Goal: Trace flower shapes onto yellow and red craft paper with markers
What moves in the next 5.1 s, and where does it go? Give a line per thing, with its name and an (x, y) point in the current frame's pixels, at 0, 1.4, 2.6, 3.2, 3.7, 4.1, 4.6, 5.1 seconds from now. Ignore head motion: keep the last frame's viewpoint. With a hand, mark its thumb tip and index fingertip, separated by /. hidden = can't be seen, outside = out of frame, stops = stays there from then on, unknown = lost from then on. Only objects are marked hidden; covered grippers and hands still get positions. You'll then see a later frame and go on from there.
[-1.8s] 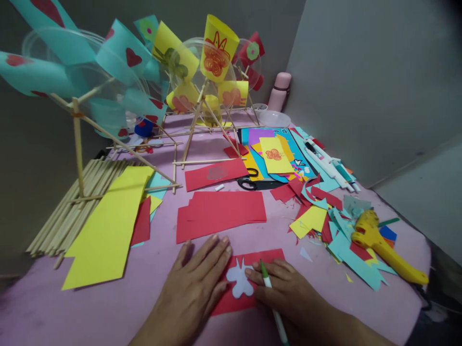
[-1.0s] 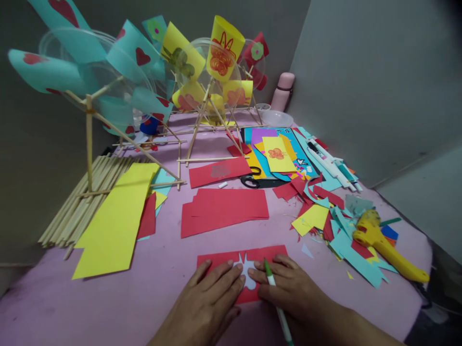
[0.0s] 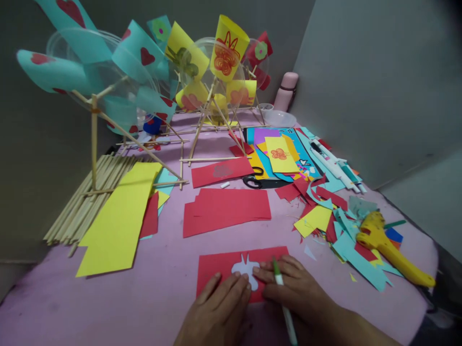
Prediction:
white marker with green tip: (284, 301) (283, 299) (278, 297) (273, 293) (279, 297) (280, 302) (281, 303) (291, 295)
left hand: (248, 313)/(252, 292) (241, 302)/(251, 287) (229, 289)/(251, 270) (228, 291)/(249, 275) (235, 286)/(251, 276) (241, 276)/(254, 277) (241, 280)/(255, 276) (232, 289)/(252, 276)
right hand: (273, 295)/(266, 294) (268, 292)/(258, 291) (262, 283)/(250, 283) (261, 280)/(246, 280) (265, 284)/(250, 276) (260, 280)/(250, 272) (262, 281)/(252, 279) (274, 276)/(265, 277)

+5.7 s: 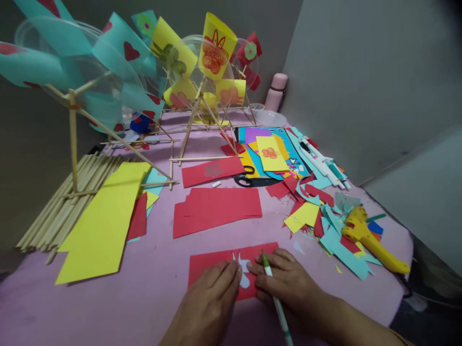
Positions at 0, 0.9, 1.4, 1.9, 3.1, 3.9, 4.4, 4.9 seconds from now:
white marker with green tip: (276, 299) (277, 299) (275, 305) (275, 304) (273, 293) (279, 250) (276, 269) (277, 274)
left hand: (224, 289)/(243, 275) (233, 279)/(247, 275) (233, 281)/(246, 280) (228, 278)/(245, 269) (224, 284)/(243, 270) (224, 284)/(244, 269) (224, 281)/(241, 270) (228, 286)/(244, 269)
right hand: (262, 289)/(254, 292) (268, 287)/(255, 291) (263, 307)/(256, 306) (262, 297)/(250, 296) (261, 289)/(257, 297) (254, 242)/(253, 253) (253, 257)/(244, 259) (253, 262)/(239, 259)

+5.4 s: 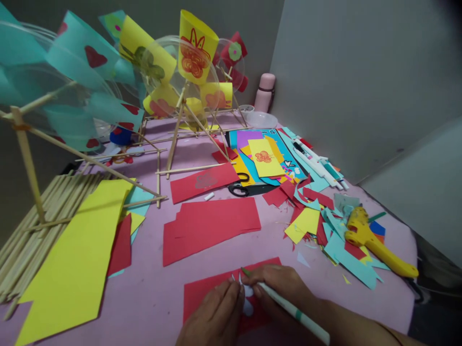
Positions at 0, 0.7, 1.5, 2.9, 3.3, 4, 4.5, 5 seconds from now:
white marker with green tip: (286, 305) (283, 304) (289, 288) (280, 283) (280, 283) stops
right hand: (255, 289)/(242, 289) (253, 293)/(241, 290) (256, 282)/(262, 290) (255, 279)/(256, 283) stops

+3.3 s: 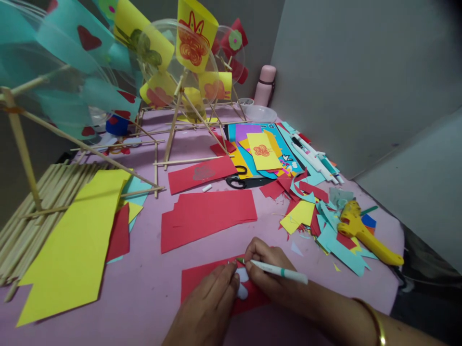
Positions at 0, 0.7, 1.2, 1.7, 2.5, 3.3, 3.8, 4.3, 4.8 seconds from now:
white marker with green tip: (273, 269) (273, 270) (275, 271) (274, 272) (274, 274) (275, 277) stops
left hand: (228, 298)/(239, 278) (226, 299)/(241, 278) (226, 297)/(240, 277) (228, 300)/(239, 278) (227, 297)/(241, 274) (227, 296)/(243, 269) (228, 295)/(242, 272) stops
right hand: (248, 265)/(249, 268) (249, 266)/(249, 269) (250, 266)/(251, 269) (248, 266)/(251, 271) (248, 269)/(251, 273) (247, 272)/(252, 276) (248, 276)/(252, 280) stops

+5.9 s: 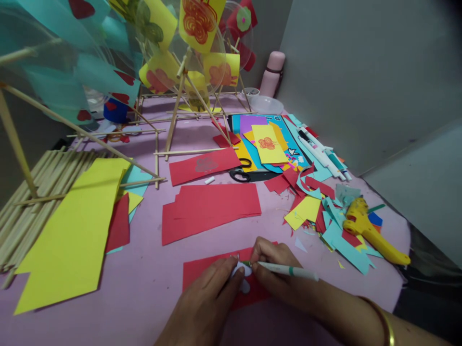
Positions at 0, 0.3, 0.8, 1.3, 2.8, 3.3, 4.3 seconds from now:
white marker with green tip: (282, 269) (282, 269) (287, 264) (284, 267) (291, 271) (293, 272) (296, 279)
right hand: (253, 268)/(259, 274) (253, 269)/(253, 274) (257, 264)/(259, 270) (255, 268)/(256, 273) (261, 267)/(263, 275) (264, 270)/(264, 278) (263, 275)/(268, 285)

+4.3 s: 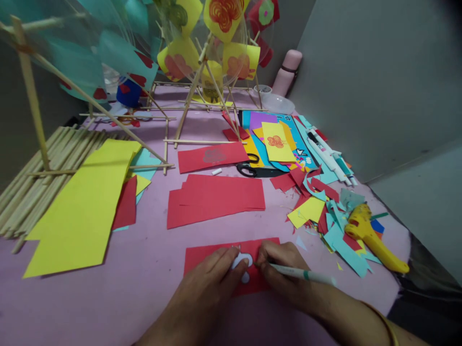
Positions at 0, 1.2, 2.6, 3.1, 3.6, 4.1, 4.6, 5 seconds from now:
white marker with green tip: (296, 272) (294, 281) (294, 277) (295, 271) (299, 277) (293, 282) stops
left hand: (233, 277)/(247, 262) (236, 271)/(255, 269) (233, 274)/(252, 268) (234, 273)/(256, 265) (235, 273)/(254, 269) stops
right hand: (264, 266)/(268, 275) (258, 273)/(261, 284) (265, 273)/(266, 282) (266, 268)/(266, 276) (266, 270)/(267, 279) (256, 272)/(260, 284) stops

